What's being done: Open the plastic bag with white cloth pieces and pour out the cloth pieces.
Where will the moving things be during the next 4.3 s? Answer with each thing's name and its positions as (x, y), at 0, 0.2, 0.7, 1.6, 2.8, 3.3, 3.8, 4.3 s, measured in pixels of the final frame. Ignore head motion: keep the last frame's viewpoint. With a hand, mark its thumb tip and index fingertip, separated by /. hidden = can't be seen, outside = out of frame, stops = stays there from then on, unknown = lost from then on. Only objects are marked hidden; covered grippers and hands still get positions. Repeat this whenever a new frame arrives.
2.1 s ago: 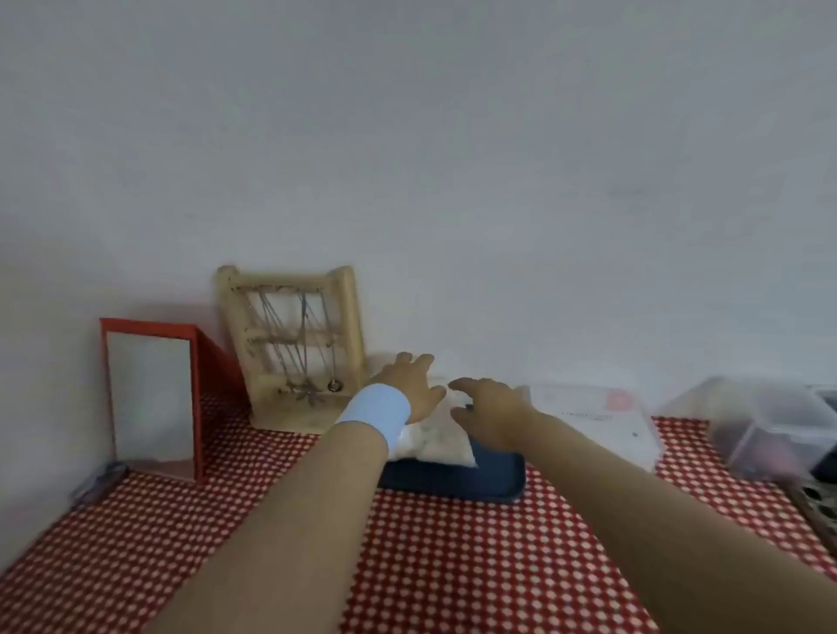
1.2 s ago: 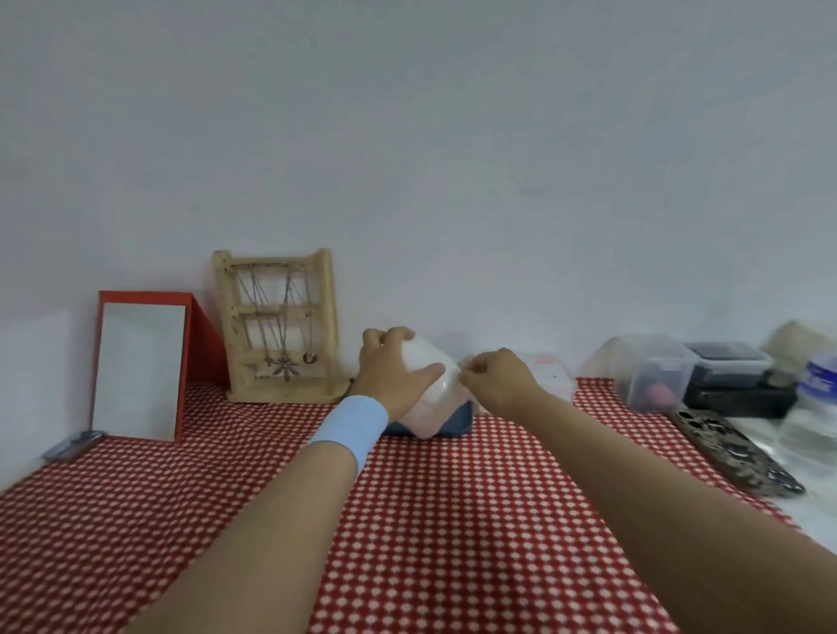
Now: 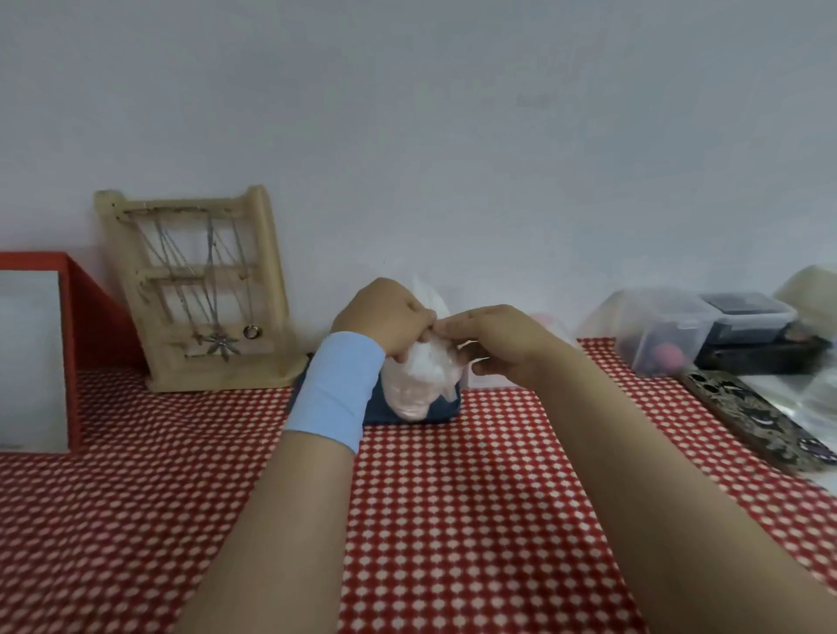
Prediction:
clear plastic bag: (422, 366) (444, 368) (447, 351) (439, 327) (471, 392) (443, 396) (453, 339) (433, 324)
bunch of white cloth pieces: (421, 378) (437, 385) (445, 358) (436, 331) (487, 407) (467, 409) (476, 374) (448, 357)
left hand: (428, 315)/(429, 340) (440, 327)/(430, 344) (402, 292)/(395, 316) (438, 363)/(418, 286) (454, 424)/(443, 351) (441, 381)/(405, 352) (454, 342)/(398, 259) (420, 312)/(361, 292)
right hand: (436, 331)/(434, 339) (458, 339)/(455, 357) (507, 327)/(517, 343) (476, 328)/(471, 313) (544, 419)/(516, 412) (470, 361)/(471, 337) (477, 317)/(500, 307) (492, 334)/(489, 310)

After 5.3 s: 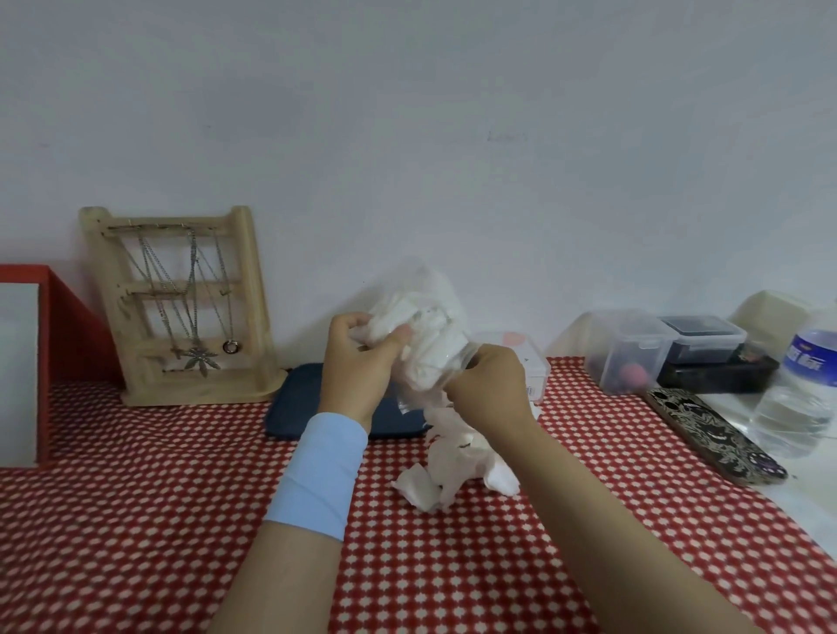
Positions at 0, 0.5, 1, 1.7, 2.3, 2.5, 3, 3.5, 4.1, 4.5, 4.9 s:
clear plastic bag: (418, 333) (399, 326) (406, 339) (439, 362) (440, 353) (439, 349) (453, 361) (455, 333) (448, 335) (418, 334) (419, 330)
bunch of white cloth pieces: (429, 382) (435, 426) (437, 424) (451, 433) (456, 437) (456, 429) (460, 441) (461, 437) (456, 435) (445, 435) (446, 428)
left hand: (406, 323)/(376, 314) (392, 332)/(345, 276) (396, 317)/(356, 285) (415, 330)/(414, 345) (432, 335)/(413, 339) (419, 334)/(418, 303) (445, 359)/(441, 362) (430, 336)/(433, 332) (438, 340)/(428, 308) (398, 322)/(390, 330) (392, 316)/(376, 333)
right hand: (453, 382)/(463, 391) (463, 444)/(453, 420) (445, 306)/(453, 301) (452, 324)/(466, 349) (446, 345)/(454, 322) (459, 323)/(466, 345) (466, 342)/(470, 350) (465, 338)/(502, 290) (476, 321)/(463, 327) (439, 377)/(462, 362) (471, 335)/(484, 335)

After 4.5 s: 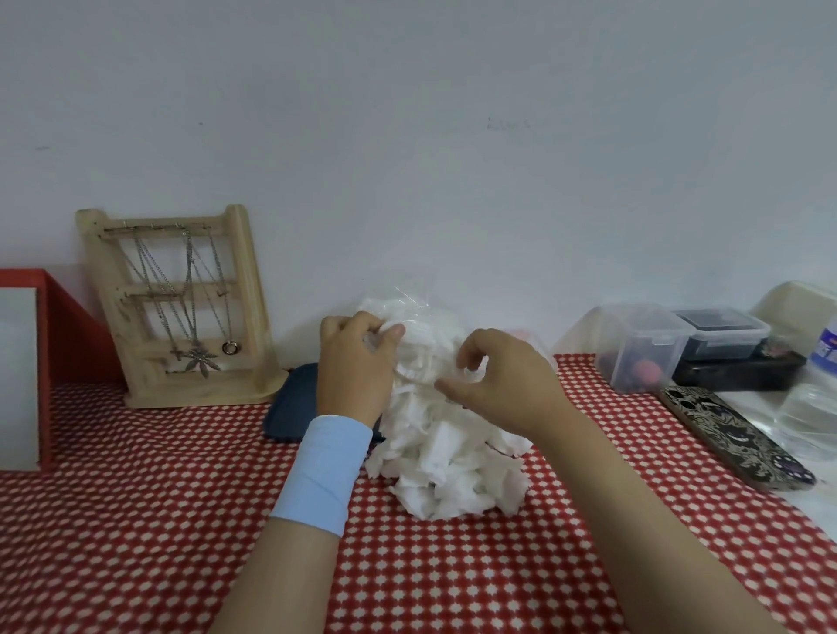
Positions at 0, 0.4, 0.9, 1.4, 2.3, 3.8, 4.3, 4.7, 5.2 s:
clear plastic bag: (416, 333) (417, 329) (432, 338) (397, 320) (449, 338) (409, 346) (406, 349) (420, 357) (435, 363)
bunch of white cloth pieces: (445, 438) (445, 431) (450, 438) (443, 449) (456, 443) (437, 446) (438, 446) (440, 449) (445, 459)
left hand: (394, 321)/(386, 329) (388, 315)/(372, 332) (409, 325)/(396, 321) (373, 318)/(354, 310) (435, 334)/(428, 309) (356, 321)/(366, 320) (359, 317)/(368, 314) (376, 328)/(394, 318) (413, 364)/(436, 325)
right hand: (438, 378)/(461, 361) (471, 334)/(485, 333) (471, 352)/(466, 326) (489, 429)/(451, 414) (474, 319)/(481, 326) (456, 359)/(443, 343) (457, 395)/(440, 397) (456, 388)/(433, 329) (455, 393)/(461, 364)

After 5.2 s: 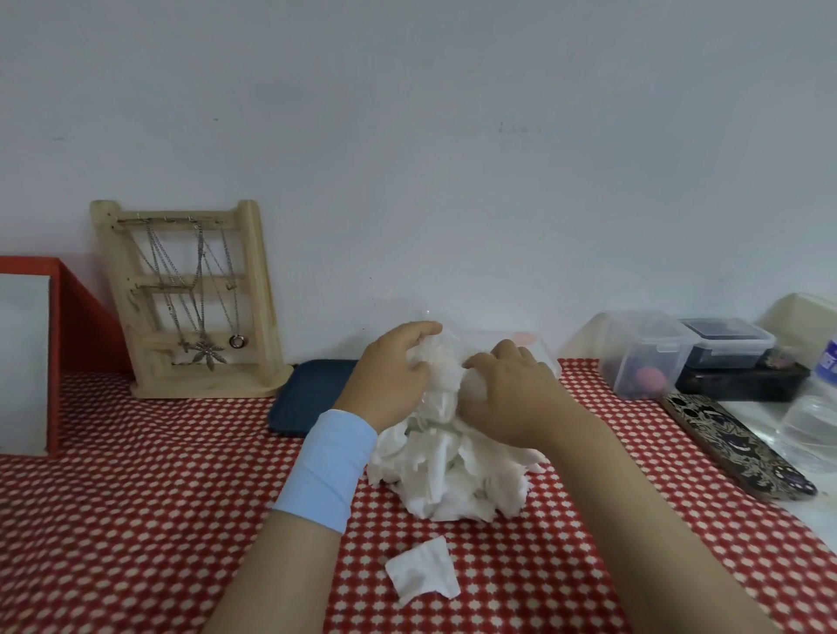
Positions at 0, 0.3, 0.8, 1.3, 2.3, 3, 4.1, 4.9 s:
clear plastic bag: (441, 362) (428, 343) (448, 337) (435, 337) (458, 289) (303, 389) (406, 315) (424, 292)
left hand: (419, 363)/(443, 325) (387, 344)/(405, 293) (401, 339)/(430, 321) (393, 305)/(400, 314) (404, 262)/(422, 275) (336, 296)/(355, 291) (406, 267)/(390, 225) (395, 307)/(369, 265)
right hand: (460, 393)/(466, 364) (471, 401)/(465, 394) (474, 337)/(473, 338) (462, 367)/(455, 355) (475, 284)/(474, 251) (357, 337)/(372, 314) (445, 308)/(442, 262) (482, 294)/(480, 295)

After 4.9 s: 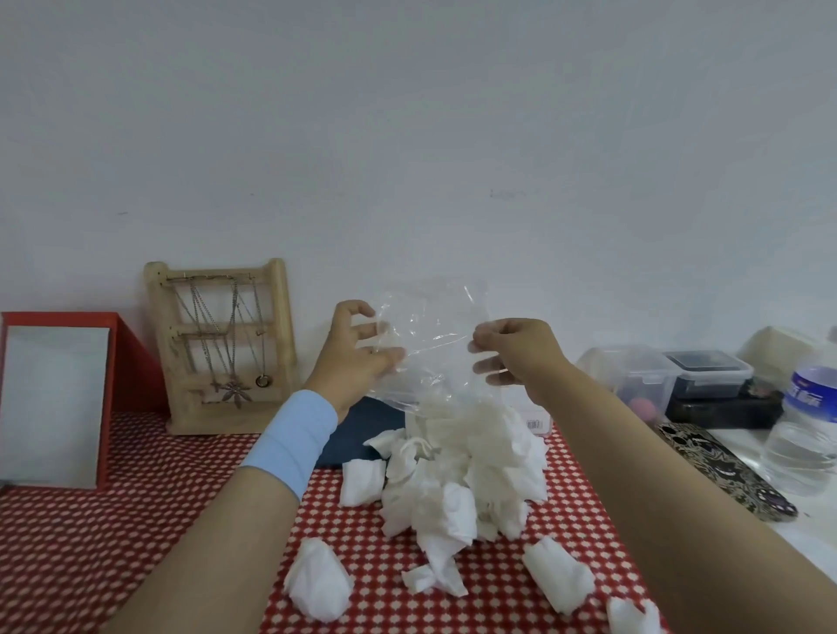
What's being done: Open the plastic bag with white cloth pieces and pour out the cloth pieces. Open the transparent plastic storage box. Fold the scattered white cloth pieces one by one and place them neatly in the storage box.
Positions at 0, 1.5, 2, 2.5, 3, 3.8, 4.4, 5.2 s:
clear plastic bag: (428, 342) (333, 418) (345, 413) stops
bunch of white cloth pieces: (462, 473) (462, 473) (462, 473) (462, 473) (462, 473) (462, 473) (462, 473) (457, 494)
transparent lidded storage box: (521, 407) (521, 407) (521, 407) (486, 398) (488, 395) (493, 384) (497, 391) (497, 391)
left hand: (405, 350)/(382, 314) (320, 414)/(332, 382) (400, 357)/(408, 343) (460, 404)/(474, 379) (460, 402)/(475, 377) (457, 401)/(461, 382) (447, 385)/(453, 372) (441, 414)/(425, 422)
right hand: (479, 336)/(478, 338) (370, 432)/(377, 414) (465, 343)/(438, 349) (507, 409)/(493, 383) (500, 393)/(510, 385) (531, 398)/(514, 359) (533, 376)/(510, 363) (489, 438)/(490, 432)

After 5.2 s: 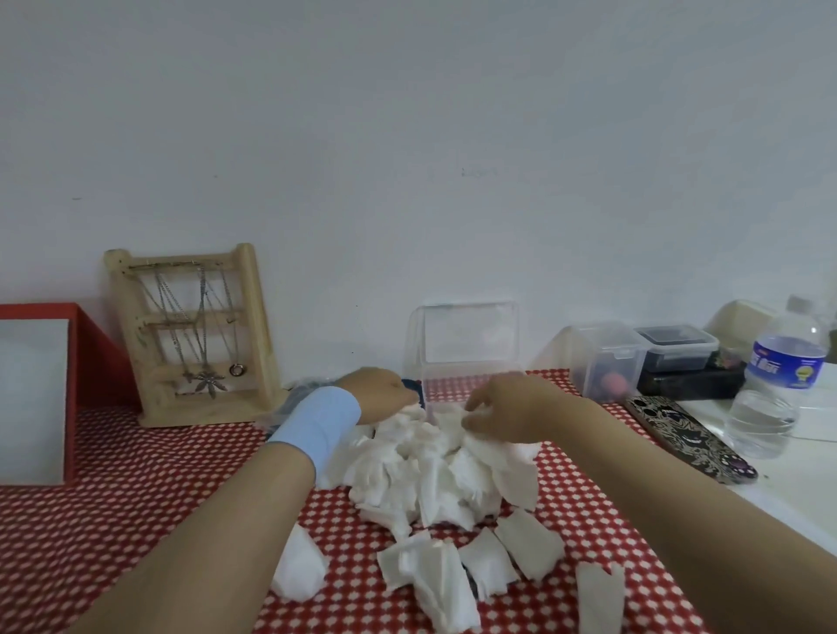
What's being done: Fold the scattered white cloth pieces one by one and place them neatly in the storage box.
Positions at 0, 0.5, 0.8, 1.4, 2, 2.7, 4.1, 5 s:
bunch of white cloth pieces: (434, 473) (436, 484) (436, 496) (430, 512) (442, 496) stops
single white cloth piece: hidden hidden hidden hidden hidden hidden (470, 377) (441, 382)
left hand: (415, 395)/(401, 404) (407, 437)/(406, 430) (403, 450)/(406, 438) (372, 452)/(366, 460) (362, 413)/(353, 417) (437, 392)/(425, 378) (465, 390)/(460, 371) (439, 379)/(441, 379)
right hand: (463, 416)/(466, 411) (414, 427)/(404, 404) (425, 450)/(417, 446) (381, 457)/(401, 456) (391, 387)/(421, 414) (503, 359)/(510, 355) (475, 363)/(475, 347) (474, 375)/(485, 372)

